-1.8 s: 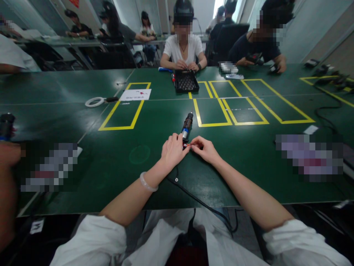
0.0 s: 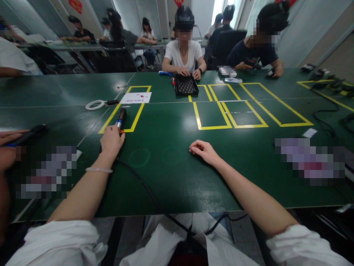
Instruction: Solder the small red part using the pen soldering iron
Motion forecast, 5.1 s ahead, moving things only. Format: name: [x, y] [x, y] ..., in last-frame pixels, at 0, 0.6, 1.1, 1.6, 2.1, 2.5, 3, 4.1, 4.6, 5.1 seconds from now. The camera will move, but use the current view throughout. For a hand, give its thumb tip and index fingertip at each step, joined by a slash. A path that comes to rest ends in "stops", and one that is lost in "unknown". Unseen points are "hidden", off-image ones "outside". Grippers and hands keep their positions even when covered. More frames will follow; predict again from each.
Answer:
black and blue corded pen tool: [120, 122] [121, 122] [121, 122] [121, 122] [121, 122] [121, 122] [121, 122] [121, 122] [120, 123] [146, 127]
small red part: hidden hidden [133, 123] [188, 144] stops
left hand: [125, 134]/[120, 131] [125, 133]/[120, 130] [138, 125]/[135, 125] [191, 143]/[190, 140] [188, 143]/[186, 148] [190, 146]/[187, 146] [188, 146]/[187, 143] [131, 135]/[121, 125] [122, 139]/[119, 131] unknown
right hand: [191, 149]/[191, 149] [189, 143]/[189, 146] [189, 142]/[189, 145] [189, 143]/[189, 143] [188, 144]/[190, 144] [189, 143]/[190, 143] [188, 146]/[190, 143] stops

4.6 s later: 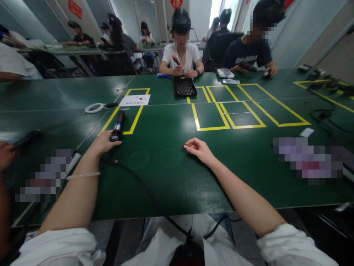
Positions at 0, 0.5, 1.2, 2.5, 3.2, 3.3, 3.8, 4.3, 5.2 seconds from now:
black and blue corded pen tool: [118, 126] [142, 129] [182, 135] [186, 135] [169, 132] [159, 131] [122, 127] stops

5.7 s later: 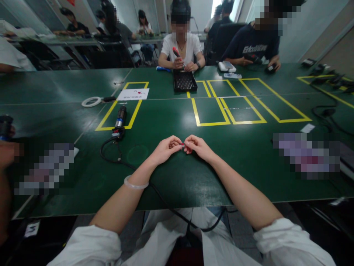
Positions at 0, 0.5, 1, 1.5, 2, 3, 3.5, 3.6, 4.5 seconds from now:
black and blue corded pen tool: [120, 121] [120, 121] [120, 121] [120, 121] [123, 122] [179, 132] [179, 133] [180, 133] [180, 130]
left hand: [184, 147]/[182, 145] [182, 146]/[181, 144] [182, 148]/[181, 145] [132, 129]/[122, 121] [132, 135]/[123, 129] [182, 151]/[180, 135] [181, 152]/[180, 135] [181, 152]/[180, 135] [180, 145]/[176, 132]

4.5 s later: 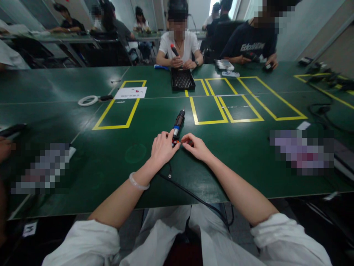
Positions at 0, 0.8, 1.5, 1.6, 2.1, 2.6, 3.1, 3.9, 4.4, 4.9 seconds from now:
black and blue corded pen tool: [178, 128] [114, 119] [112, 120] stops
small red part: hidden hidden [110, 126] [116, 122] [183, 142] stops
left hand: [178, 143]/[174, 130] [119, 131]/[111, 125] [115, 128]/[110, 127] [121, 125]/[118, 123] [184, 143]/[185, 137] [182, 142]/[183, 139] [183, 143]/[180, 142] [181, 146]/[180, 141] stops

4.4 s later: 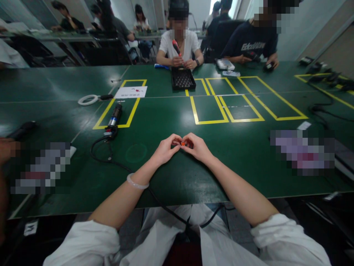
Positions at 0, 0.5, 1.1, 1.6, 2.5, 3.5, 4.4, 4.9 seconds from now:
black and blue corded pen tool: [114, 120] [114, 120] [114, 120] [114, 120] [119, 121] [181, 129] [181, 128] [144, 124]
small red part: [181, 143] [183, 143] [182, 141] [182, 141] [182, 142] [185, 141] [183, 140] [154, 135]
left hand: [181, 146]/[182, 142] [181, 146]/[183, 140] [181, 144]/[182, 142] [178, 139]/[179, 135] [130, 134]/[121, 127] [184, 147]/[180, 133] [183, 142]/[178, 130] [145, 137]/[138, 127]
right hand: [182, 147]/[183, 144] [185, 146]/[183, 143] [182, 145]/[183, 141] [183, 144]/[184, 140] [183, 145]/[183, 141] [188, 144]/[186, 141] stops

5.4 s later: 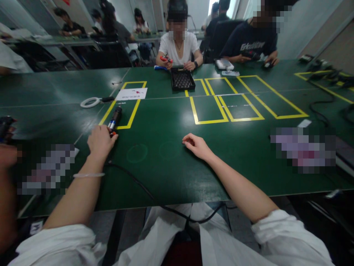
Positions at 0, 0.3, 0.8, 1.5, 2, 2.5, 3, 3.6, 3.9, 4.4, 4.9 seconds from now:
small red part: [127, 131] [111, 128] [182, 134] [183, 141] stops
left hand: [118, 134]/[109, 131] [117, 129]/[111, 129] [183, 138]/[182, 134] [184, 143]/[183, 139] stops

